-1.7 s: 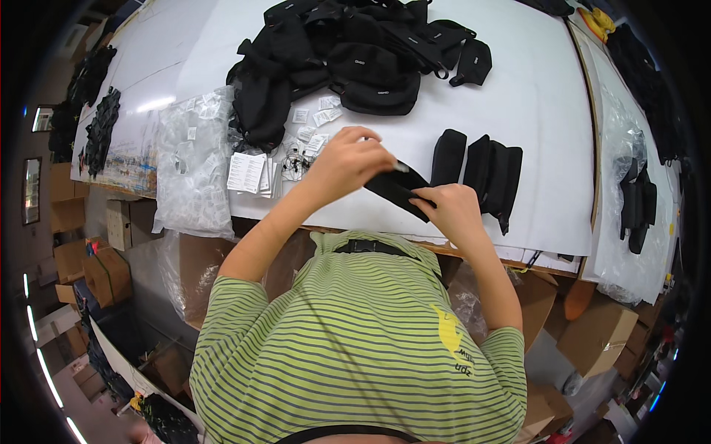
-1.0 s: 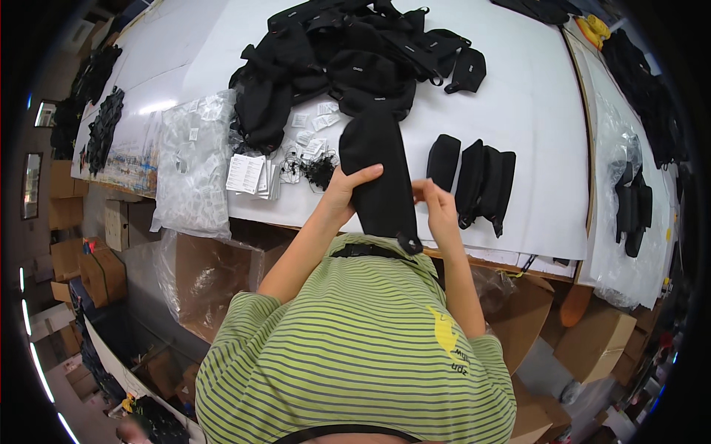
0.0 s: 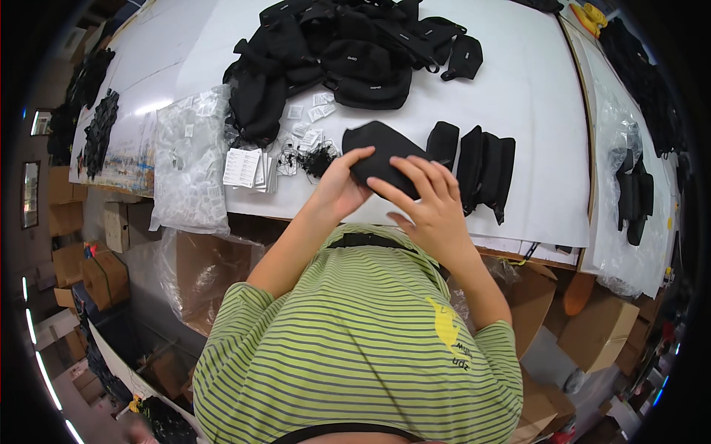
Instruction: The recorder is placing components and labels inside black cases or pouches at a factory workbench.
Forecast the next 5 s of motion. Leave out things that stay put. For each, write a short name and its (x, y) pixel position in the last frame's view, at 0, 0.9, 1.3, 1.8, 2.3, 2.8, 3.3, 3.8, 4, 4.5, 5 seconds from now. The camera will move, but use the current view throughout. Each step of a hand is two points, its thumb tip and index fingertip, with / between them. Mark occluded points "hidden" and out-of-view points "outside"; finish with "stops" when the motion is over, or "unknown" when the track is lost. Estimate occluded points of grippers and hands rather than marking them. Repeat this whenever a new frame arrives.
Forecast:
black zip pouch: (386, 159) (455, 185) (532, 184) (509, 171) stops
black and white hang tag: (241, 166) (241, 166) (241, 166) (241, 166) (241, 166) (241, 166) (241, 166) (241, 166) (241, 166) (243, 163) (274, 155)
thin black tag string: hidden hidden hidden hidden hidden (310, 151) (369, 179) (360, 179) (362, 192) (403, 173) (386, 176)
left hand: (365, 146)/(380, 146) (362, 197)/(372, 187) (335, 166)/(340, 163) (311, 167)/(308, 151) (312, 163)/(310, 157) (311, 148)/(310, 145) (372, 186)/(366, 196) (358, 178)/(352, 186) (364, 171)/(357, 176) (254, 172)/(223, 158) (274, 158)/(272, 147)
right hand: (401, 208)/(381, 183) (490, 197)/(488, 188) (531, 200)/(539, 198) (513, 196)/(516, 190) (508, 187)/(511, 181) (523, 190)/(530, 187) (375, 174)/(369, 171) (375, 188)/(378, 193) (370, 182)/(370, 184) (401, 178)/(400, 179) (388, 177)/(390, 180)

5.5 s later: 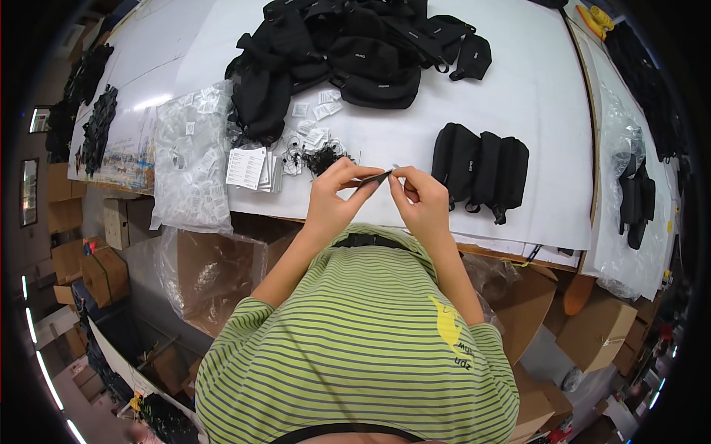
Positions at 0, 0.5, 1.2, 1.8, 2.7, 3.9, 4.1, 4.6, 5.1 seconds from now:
black zip pouch with logo: (363, 55) (363, 55) (358, 60) (365, 164) (372, 207) (369, 211) (372, 208) (377, 202) (382, 208)
black zip pouch with logo: (381, 91) (381, 91) (385, 93) (381, 122) (362, 231) stops
black and white hang tag: (374, 178) (380, 211) (417, 152) (417, 175) (409, 183) (415, 196) hidden hidden hidden
thin black tag string: (393, 170) (389, 192) (422, 176) (418, 192) (394, 194) (385, 201) (391, 203) (394, 175) (404, 187)
left hand: (375, 187)/(380, 172) (381, 191)/(386, 195) (370, 71)/(368, 82) (367, 148)/(353, 136) (380, 198)/(385, 189) (376, 205)/(376, 198) (382, 204)/(381, 199) (377, 172)/(375, 171) (400, 192)/(396, 188)
right hand: (393, 180)/(397, 178) (393, 197)/(397, 193) (422, 176)/(421, 181) (420, 193)/(420, 198) (397, 206)/(398, 201) (390, 209)/(391, 202) (396, 208)/(397, 201) (401, 201)/(403, 201) (400, 202)/(402, 199)

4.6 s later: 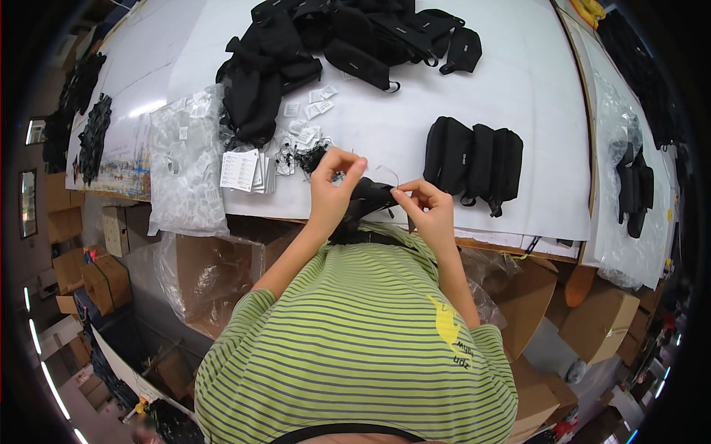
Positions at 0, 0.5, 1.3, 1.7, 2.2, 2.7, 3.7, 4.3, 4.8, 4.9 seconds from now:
black zip pouch with logo: (367, 199) (372, 204) (367, 209) (358, 194) (362, 200) (394, 176) (437, 238) (436, 182) (415, 165) (408, 169)
black and white hang tag: hidden hidden (411, 190) (409, 186) (414, 205) (421, 178) (493, 203) (448, 227) (497, 209) (524, 205)
thin black tag string: (384, 171) (396, 182) (395, 193) (410, 196) (413, 202) (432, 159) (555, 200) hidden hidden hidden
left hand: (368, 168)/(365, 168) (392, 187)/(387, 184) (385, 179)/(390, 190) (405, 195)/(400, 200) (409, 207)/(399, 206) (410, 156)/(416, 167) (422, 238)/(416, 229) (420, 174)/(421, 169) (396, 161)/(387, 152) (393, 172)/(387, 160)
right hand: (393, 196)/(395, 196) (392, 198)/(394, 194) (428, 193)/(430, 190) (419, 191)/(415, 193) (416, 201)/(418, 205) (446, 148)/(439, 158) (585, 192)/(570, 203) (442, 200)/(432, 182) (507, 197)/(499, 180) (536, 206)/(520, 178)

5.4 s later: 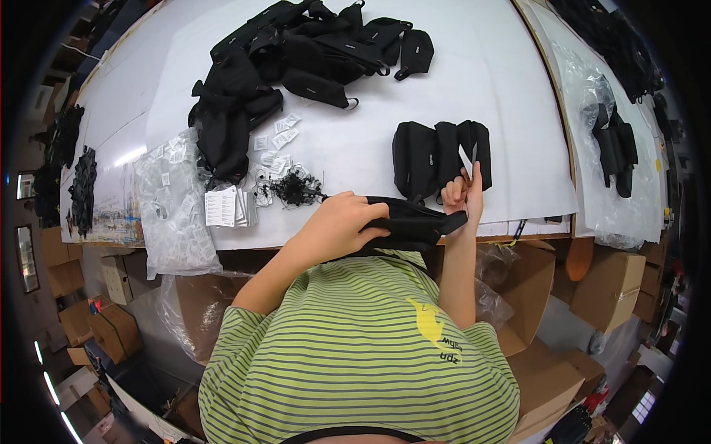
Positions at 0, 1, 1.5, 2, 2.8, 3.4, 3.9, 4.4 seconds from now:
black zip pouch with logo: (400, 223) (380, 234) (370, 221) (358, 176) (374, 195) (372, 194) (328, 165) (346, 175)
left hand: (383, 234)/(379, 222) (369, 246)/(370, 234) (282, 168)/(271, 163) (347, 171)/(329, 146) (375, 179)/(377, 169) (379, 176)/(377, 166) (325, 139)/(335, 140) (330, 150)/(336, 144)
right hand: (481, 164)/(462, 171) (388, 236)/(398, 234) (398, 242)/(405, 229) (386, 202)/(387, 191) (417, 148)/(397, 141) (409, 146)/(413, 141) (368, 219)/(371, 213) (396, 157)/(399, 119)

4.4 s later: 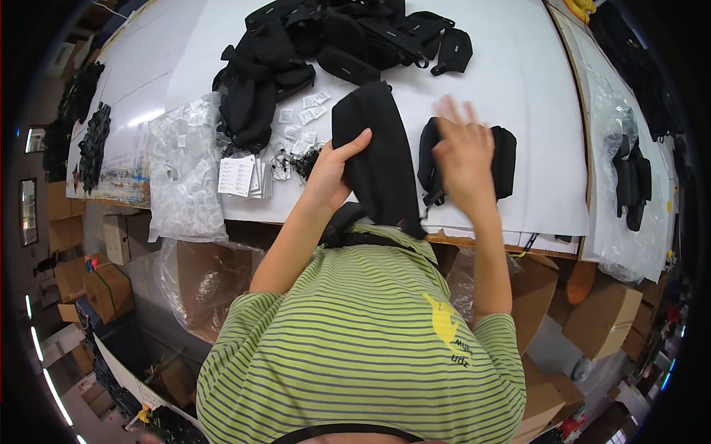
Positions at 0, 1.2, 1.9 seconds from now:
black zip pouch with logo: (377, 158) (408, 192) (512, 169)
left hand: (365, 130)/(371, 126) (368, 188)/(379, 169) (331, 244)/(342, 213)
right hand: (432, 147)/(439, 111) (456, 188)/(456, 177) (520, 191)/(511, 193)

